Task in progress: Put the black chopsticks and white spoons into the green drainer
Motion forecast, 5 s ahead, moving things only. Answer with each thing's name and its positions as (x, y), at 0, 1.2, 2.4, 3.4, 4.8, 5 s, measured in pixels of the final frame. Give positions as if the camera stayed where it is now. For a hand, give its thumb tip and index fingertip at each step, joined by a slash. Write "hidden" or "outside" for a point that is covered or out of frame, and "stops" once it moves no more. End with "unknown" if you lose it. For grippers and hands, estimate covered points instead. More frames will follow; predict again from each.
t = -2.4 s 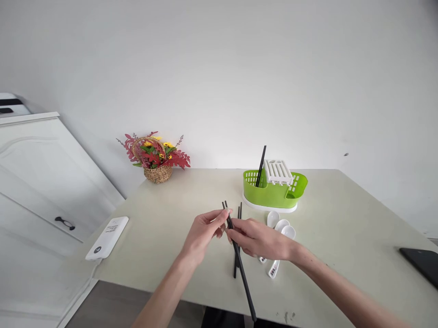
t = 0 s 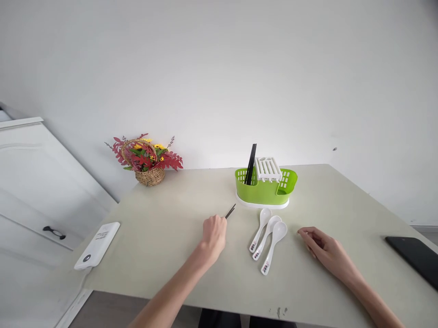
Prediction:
pair of black chopsticks: (227, 217) (215, 211) (213, 162) (246, 163) hidden hidden
white spoon: (274, 246) (274, 246) (274, 246) (274, 246) (285, 234) (291, 237)
left hand: (223, 233)/(225, 235) (220, 215)/(220, 212) (212, 155)/(209, 155) (235, 161)/(232, 161) (282, 248)/(288, 237) (283, 250)/(288, 237)
right hand: (302, 233)/(299, 236) (295, 234)/(292, 234) (301, 238)/(292, 233) (306, 246)/(302, 244) (311, 245)/(304, 243) (310, 245)/(304, 243)

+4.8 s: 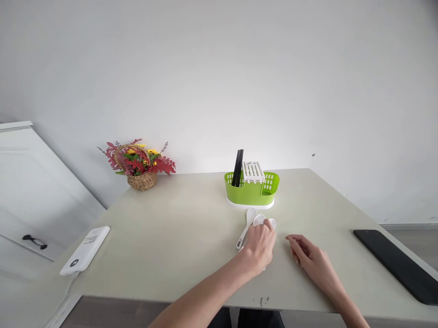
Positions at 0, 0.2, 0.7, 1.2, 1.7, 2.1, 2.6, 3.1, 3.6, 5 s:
white spoon: (269, 232) (274, 235) (242, 211) (232, 174) (239, 184) stops
white spoon: (257, 223) (257, 223) (257, 223) (257, 223) (257, 223) (257, 223) (261, 223) (263, 243) (213, 154) (230, 183)
left hand: (266, 245)/(272, 235) (267, 247)/(272, 235) (250, 209)/(245, 206) (236, 171)/(233, 172) (239, 186)/(239, 184) (226, 202)/(223, 199) (265, 228)/(262, 216) (275, 230)/(267, 230) (209, 139)/(208, 141) (255, 224)/(246, 212)

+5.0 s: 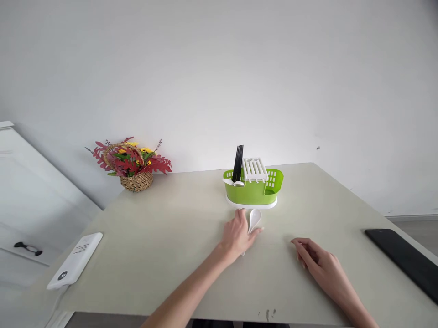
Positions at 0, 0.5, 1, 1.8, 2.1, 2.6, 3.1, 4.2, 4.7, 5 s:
bunch of black chopsticks: (237, 164) (237, 164) (237, 164) (237, 164) (237, 164) (236, 165) (241, 162) (274, 153) stops
white spoon: (239, 184) (239, 184) (239, 184) (239, 184) (239, 184) (238, 185) (246, 180) (285, 170) stops
white spoon: (229, 182) (229, 182) (229, 182) (229, 182) (229, 182) (229, 183) (237, 179) (274, 169) stops
white spoon: (251, 227) (264, 231) (206, 153) (223, 176) (224, 177) (224, 178) (231, 174) (266, 164) stops
green utensil drainer: (253, 189) (253, 189) (253, 189) (253, 189) (253, 189) (251, 190) (255, 185) (287, 175) stops
left hand: (257, 226)/(247, 213) (263, 235)/(262, 237) (205, 150)/(204, 148) (222, 176)/(226, 175) (205, 181)/(207, 178) (200, 226)/(205, 227) (198, 229)/(204, 231) (197, 228)/(203, 230) (198, 227)/(205, 230) (204, 217)/(202, 209)
right hand: (295, 245)/(292, 244) (296, 246)/(292, 247) (295, 246)/(292, 245) (295, 246)/(294, 245) (295, 247)/(294, 244) (253, 203)/(266, 186) (257, 194)/(267, 190) (293, 185)/(312, 177) (250, 221)/(260, 206) (250, 222)/(258, 205)

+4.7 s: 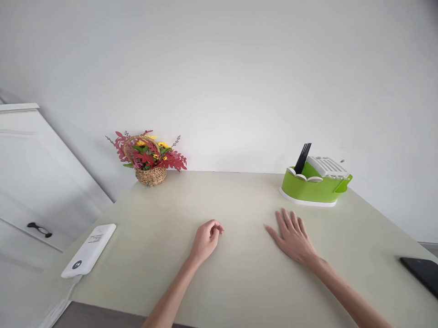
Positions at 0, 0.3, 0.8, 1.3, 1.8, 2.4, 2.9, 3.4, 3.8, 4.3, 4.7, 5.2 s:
left hand: (216, 229)/(223, 233) (220, 218)/(219, 210) (222, 220)/(220, 206) (223, 220)/(219, 206) (224, 226)/(221, 211) (225, 242)/(223, 223) (224, 255)/(224, 231) (225, 263)/(225, 238) (225, 266)/(225, 240) (225, 266)/(225, 240) (225, 266)/(225, 240) (219, 257)/(219, 232)
right hand: (269, 229)/(279, 214) (269, 229)/(277, 213) (270, 228)/(277, 213) (271, 227)/(277, 212) (271, 230)/(277, 215) (272, 244)/(276, 224) (272, 259)/(276, 233) (272, 266)/(277, 239) unknown

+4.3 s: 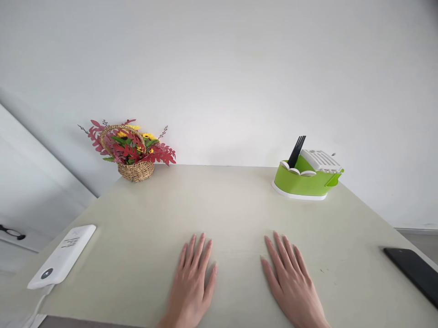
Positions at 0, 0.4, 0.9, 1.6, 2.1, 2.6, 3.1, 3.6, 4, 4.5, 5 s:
left hand: (215, 268)/(215, 241) (215, 268)/(214, 241) (208, 258)/(208, 232) (206, 253)/(205, 228) (206, 256)/(205, 232) (206, 258)/(204, 235) (224, 271)/(218, 246) (228, 273)/(223, 247) (227, 273)/(221, 247) stops

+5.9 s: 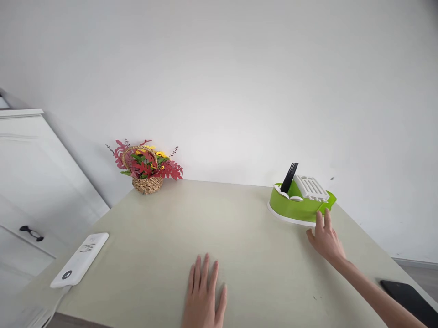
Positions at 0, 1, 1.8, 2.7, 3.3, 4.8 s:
bunch of black chopsticks: (289, 178) (242, 187) (221, 193) (222, 193) (222, 193) (217, 169)
white spoon: (296, 199) (244, 209) (218, 218) stops
white spoon: (284, 195) (233, 206) (209, 214) stops
white spoon: (277, 189) (228, 199) (205, 206) stops
green utensil drainer: (300, 204) (256, 211) (236, 218) stops
left hand: (222, 287)/(219, 261) (221, 288)/(220, 262) (222, 289)/(221, 263) (230, 286)/(237, 272) (229, 174)/(223, 174) (219, 146)/(219, 149)
right hand: (309, 228)/(317, 209) (266, 239)/(270, 220) (246, 251)/(248, 228) (267, 264)/(269, 242) (266, 263)/(266, 243) (265, 262)/(264, 243)

